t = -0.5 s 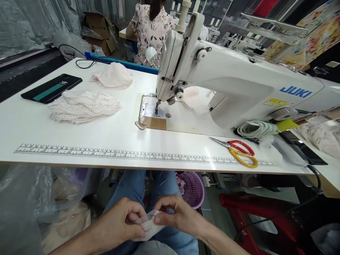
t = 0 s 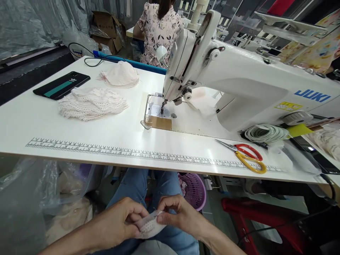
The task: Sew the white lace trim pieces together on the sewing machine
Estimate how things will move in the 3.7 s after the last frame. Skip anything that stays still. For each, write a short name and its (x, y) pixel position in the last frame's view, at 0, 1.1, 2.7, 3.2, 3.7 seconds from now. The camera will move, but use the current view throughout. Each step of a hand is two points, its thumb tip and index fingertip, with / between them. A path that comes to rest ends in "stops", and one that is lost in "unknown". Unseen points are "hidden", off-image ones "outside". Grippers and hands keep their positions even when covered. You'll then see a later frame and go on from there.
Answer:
white lace cup with mesh lining: (149, 226) (155, 219) (115, 182) (104, 72) (122, 75)
left hand: (138, 237)/(154, 231) (150, 228)/(145, 230) unknown
right hand: (155, 221)/(156, 221) (157, 232)/(157, 223) (127, 185)/(131, 185) (116, 41)/(120, 54) (132, 59)/(136, 59)

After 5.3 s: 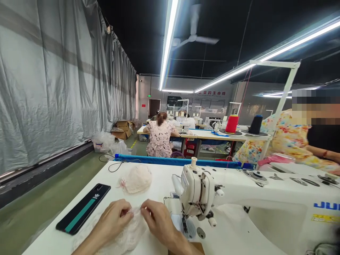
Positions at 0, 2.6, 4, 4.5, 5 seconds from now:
white scalloped lace piece: (133, 220) outside hidden hidden outside
sheer white mesh piece: hidden hidden (229, 212) outside outside
left hand: (131, 212)/(126, 217) outside (229, 247)/(248, 243) (305, 254)/outside outside
right hand: (144, 210)/(141, 213) outside (232, 210)/(231, 211) outside outside

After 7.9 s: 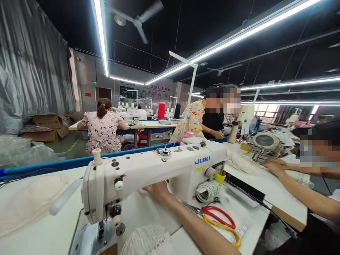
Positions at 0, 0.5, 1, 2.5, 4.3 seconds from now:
sheer white mesh piece: (144, 190) (150, 190) (150, 190) hidden outside

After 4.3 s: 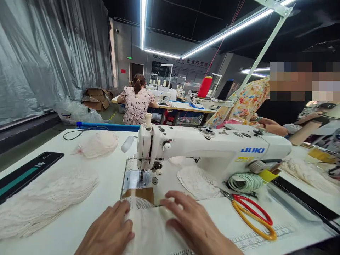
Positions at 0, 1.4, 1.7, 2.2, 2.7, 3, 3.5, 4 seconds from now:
white scalloped lace piece: (142, 220) (133, 205) (140, 194) (141, 185) (143, 187) (142, 184) stops
sheer white mesh piece: (149, 230) (133, 220) hidden hidden hidden hidden hidden hidden
left hand: (129, 221)/(131, 231) (129, 200)/(135, 206) (134, 189)/(140, 195) (137, 177)/(143, 181) (138, 208)/(140, 218) (131, 198)/(142, 199) (135, 201)/(138, 212) (135, 206)/(140, 215)
right hand: (175, 211)/(166, 201) (137, 217)/(138, 207) (142, 204)/(144, 194) (147, 188)/(147, 184) (145, 219)/(150, 216) (146, 215)/(147, 211) (147, 213)/(149, 216) (151, 212)/(149, 220)

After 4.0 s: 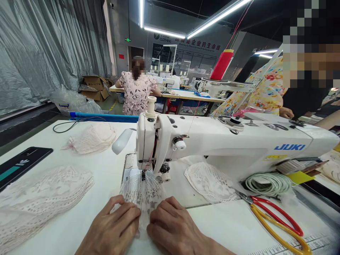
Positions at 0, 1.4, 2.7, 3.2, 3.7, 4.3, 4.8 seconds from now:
white scalloped lace piece: (142, 195) (139, 170) (137, 170) (133, 163) (136, 214) outside hidden
left hand: (134, 218)/(142, 226) (142, 185)/(147, 184) (137, 187)/(143, 186) (135, 181)/(141, 179) unknown
right hand: (155, 227)/(153, 234) (145, 215)/(149, 177) (151, 219)/(149, 194) (145, 204)/(148, 188) (142, 225)/(147, 204) unknown

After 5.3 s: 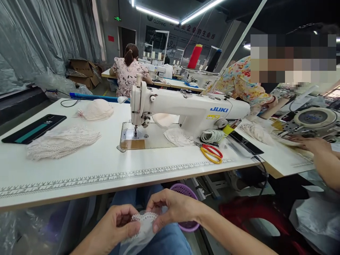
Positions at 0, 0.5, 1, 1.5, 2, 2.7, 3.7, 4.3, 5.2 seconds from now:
white scalloped lace piece: (140, 231) (136, 231) (137, 226) (139, 223) (137, 223) (139, 225) (139, 227) (135, 227) (136, 223)
left hand: (143, 224)/(139, 227) (140, 226)/(136, 233) (140, 226)/(135, 232) (138, 228)/(135, 230) (138, 217)/(133, 230) (142, 218)/(138, 230) (134, 214)/(135, 221) (136, 211)/(136, 223) (137, 221)/(134, 228)
right hand: (156, 243)/(149, 219) (151, 231)/(148, 225) (147, 227)/(147, 223) (149, 223)/(152, 221) (148, 225)/(150, 223) (149, 222)/(149, 224) (170, 237)/(157, 232) (145, 223)/(146, 222) (142, 222)/(143, 222)

